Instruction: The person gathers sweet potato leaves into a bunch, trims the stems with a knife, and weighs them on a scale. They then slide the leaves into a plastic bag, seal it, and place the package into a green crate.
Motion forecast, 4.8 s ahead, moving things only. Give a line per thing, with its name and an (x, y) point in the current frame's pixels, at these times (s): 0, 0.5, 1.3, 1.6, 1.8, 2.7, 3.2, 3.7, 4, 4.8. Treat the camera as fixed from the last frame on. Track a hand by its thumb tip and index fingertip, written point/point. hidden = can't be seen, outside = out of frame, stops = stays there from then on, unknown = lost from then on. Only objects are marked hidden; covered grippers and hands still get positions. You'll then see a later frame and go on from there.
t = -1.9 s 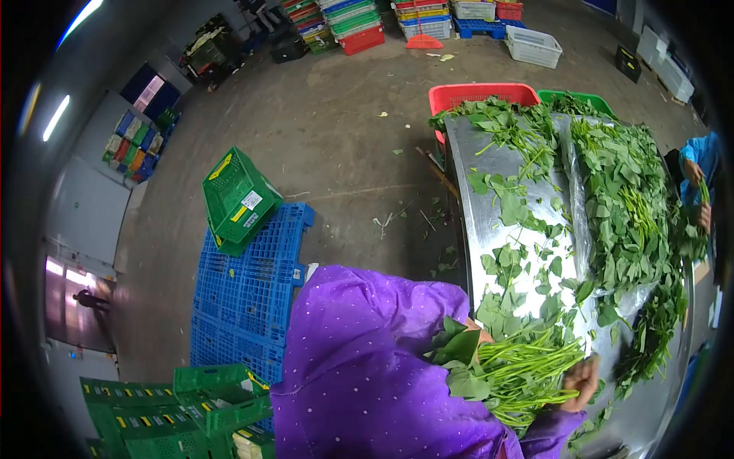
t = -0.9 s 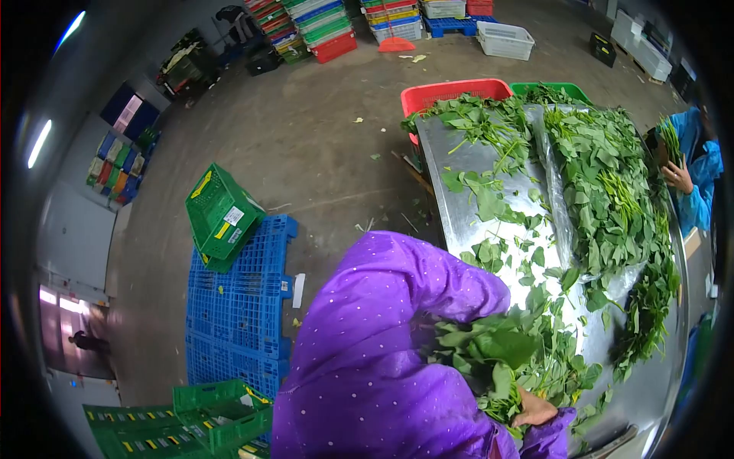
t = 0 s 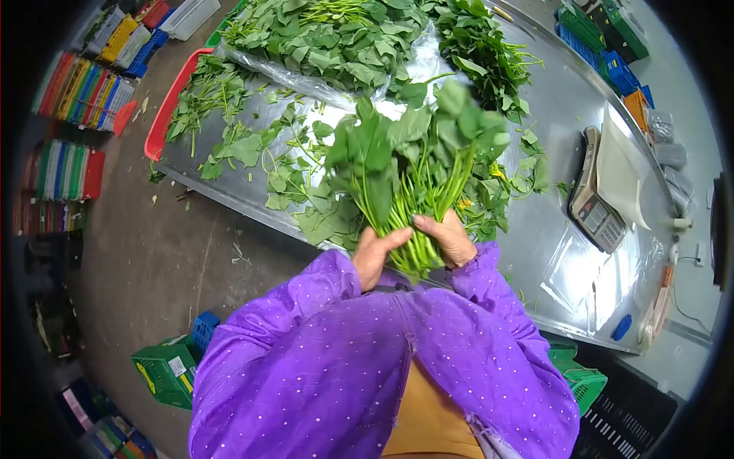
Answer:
bunch of sweet potato leaves: (413, 174) (404, 191) (391, 182) (393, 178) (394, 180) (409, 169) (396, 174) (389, 176) (397, 168) (386, 167)
left hand: (404, 234)/(406, 219) (360, 217)/(369, 216) (377, 208)/(383, 206) (358, 197)/(383, 199) (364, 204)/(377, 206) (332, 235)/(332, 233) (379, 207)/(382, 206) (380, 212)/(390, 209) (401, 217)/(412, 216) (407, 224)/(412, 217)
right hand: (419, 219)/(411, 203) (427, 214)/(409, 217) (392, 217)/(385, 211) (391, 231)/(385, 217) (387, 231)/(379, 220) (396, 218)/(387, 215) (388, 217)/(385, 208) (400, 209)/(384, 216) (417, 202)/(388, 229) (389, 171)/(393, 166)

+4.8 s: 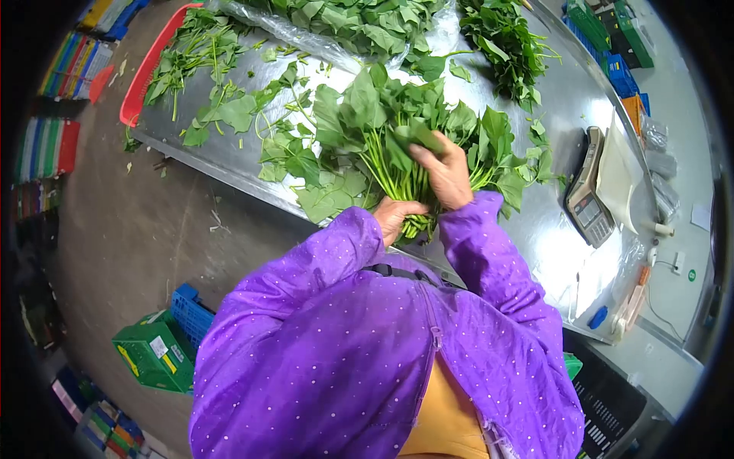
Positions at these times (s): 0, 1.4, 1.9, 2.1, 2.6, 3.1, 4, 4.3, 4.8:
bunch of sweet potato leaves: (407, 145) (439, 150) (434, 160) (433, 158) (435, 160) (450, 159) (477, 163) (481, 152) (448, 157)
left hand: (422, 207)/(426, 200) (419, 184)/(426, 188) (397, 185)/(409, 180) (409, 193)/(410, 186) (409, 189)/(410, 185) (446, 211)/(446, 205) (458, 198)/(461, 199) (454, 190)/(461, 191) (428, 201)/(436, 202)
right hand: (414, 152)/(417, 146) (456, 191)/(436, 186) (467, 191)/(442, 181) (444, 193)/(429, 184) (464, 193)/(442, 183) (461, 197)/(437, 189) (475, 244)/(480, 243) (478, 254)/(480, 248) (478, 191)/(482, 190)

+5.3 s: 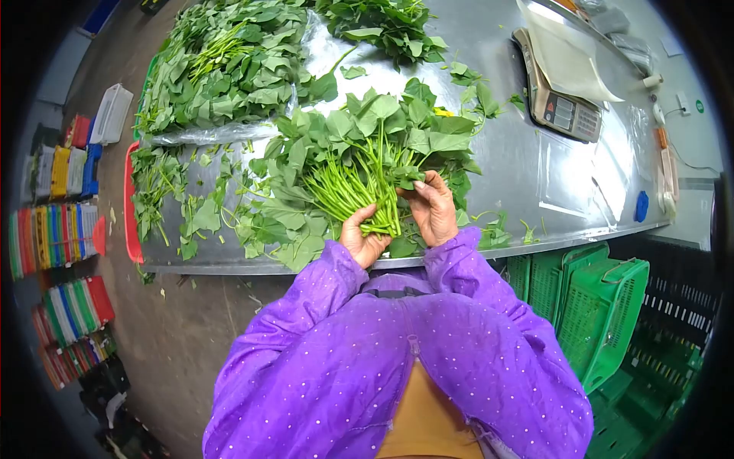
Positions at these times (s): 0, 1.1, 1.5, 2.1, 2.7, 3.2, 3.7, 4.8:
bunch of sweet potato leaves: (372, 158) (368, 162) (366, 163) (364, 168) (366, 181) (368, 190) (365, 201) (334, 180)
left hand: (367, 206)/(382, 199) (364, 195)/(378, 196) (363, 195)/(377, 195) (382, 224)/(385, 214) (368, 223)/(367, 214) (365, 243)/(373, 238) (369, 262)/(373, 247) (354, 239)/(360, 226)
right hand: (417, 187)/(418, 177) (436, 221)/(444, 202) (390, 251)/(397, 245) (404, 206)/(395, 199) (393, 205)/(389, 198) (398, 217)/(386, 216) (383, 247)/(381, 230) (350, 222)/(347, 209)

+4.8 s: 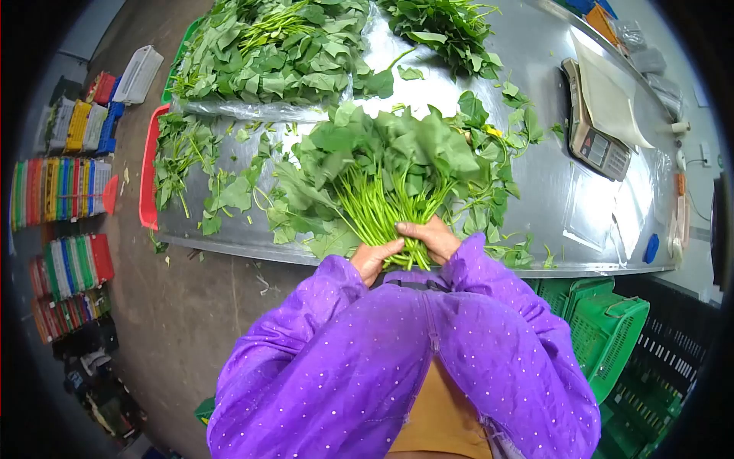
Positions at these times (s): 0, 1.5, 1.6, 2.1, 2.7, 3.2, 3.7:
bunch of sweet potato leaves: (388, 181) (532, 174) (532, 174) (530, 169) (520, 164) stops
left hand: (399, 242)/(403, 230) (531, 225)/(498, 198) (540, 214)/(521, 182) (545, 167)/(543, 155) (534, 189)/(536, 183) (450, 110)/(440, 92) (531, 150)/(531, 145)
right hand: (401, 226)/(395, 212) (535, 236)/(519, 220) (534, 236)/(518, 220) (511, 231)/(501, 217) (523, 217)/(510, 201) (527, 218)/(509, 208) (525, 224)/(509, 211)

